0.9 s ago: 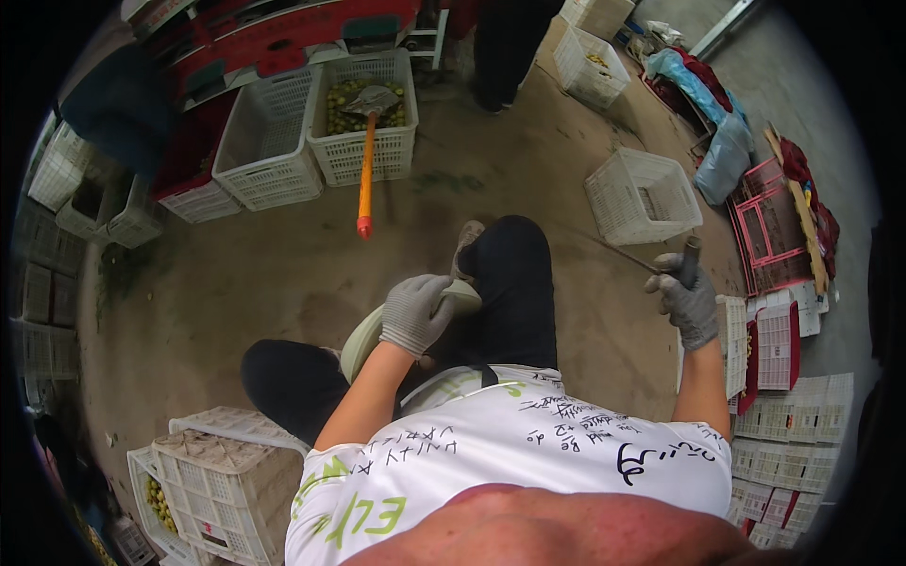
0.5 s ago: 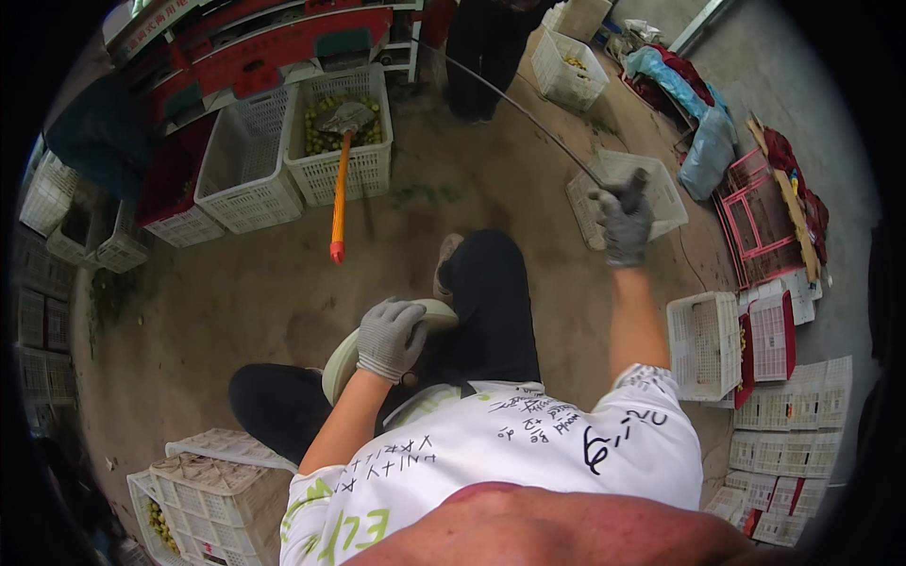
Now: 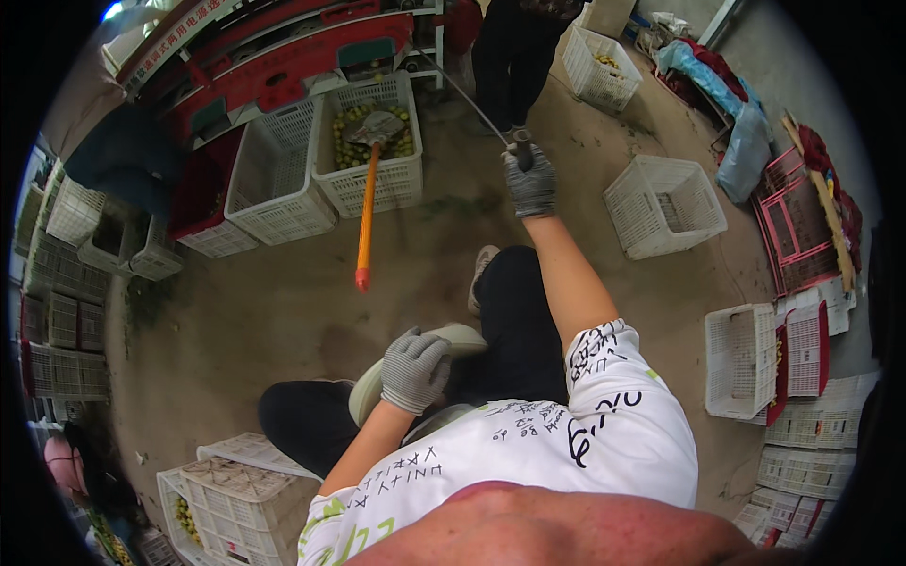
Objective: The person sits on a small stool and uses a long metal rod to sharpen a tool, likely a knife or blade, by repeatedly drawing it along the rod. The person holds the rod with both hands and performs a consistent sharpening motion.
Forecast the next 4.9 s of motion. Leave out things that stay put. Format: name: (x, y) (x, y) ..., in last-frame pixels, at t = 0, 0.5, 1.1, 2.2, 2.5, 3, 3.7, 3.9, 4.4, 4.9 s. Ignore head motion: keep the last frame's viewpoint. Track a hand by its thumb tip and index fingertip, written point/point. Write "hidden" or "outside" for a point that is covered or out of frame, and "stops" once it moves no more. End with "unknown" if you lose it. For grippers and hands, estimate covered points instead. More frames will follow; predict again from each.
long metal hook rod with handle: (474, 106) (450, 117) (462, 148) (437, 123) (453, 135) (451, 145) (470, 173) (475, 170) (463, 173) (368, 139)
orange-handled shovel: (369, 195) (369, 195) (369, 195) (369, 195) (369, 195) (369, 195) (359, 232) (350, 227) (317, 244) (276, 232)
left hand: (444, 358)/(445, 346) (447, 361)/(447, 348) (444, 359)/(444, 346) (449, 361)/(449, 347) (450, 361)/(450, 346) (366, 249)/(348, 243) (365, 312)/(353, 299) (348, 337)/(332, 317) (342, 348)/(329, 327) (299, 298)/(299, 295)
right hand: (510, 153)/(512, 150) (469, 168)/(470, 161) (506, 198)/(506, 197) (458, 175)/(461, 174) (486, 193)/(487, 189) (516, 224)/(517, 220) (552, 257)/(557, 252) (558, 258)/(564, 253) (531, 236)/(535, 232) (422, 185)/(427, 179)

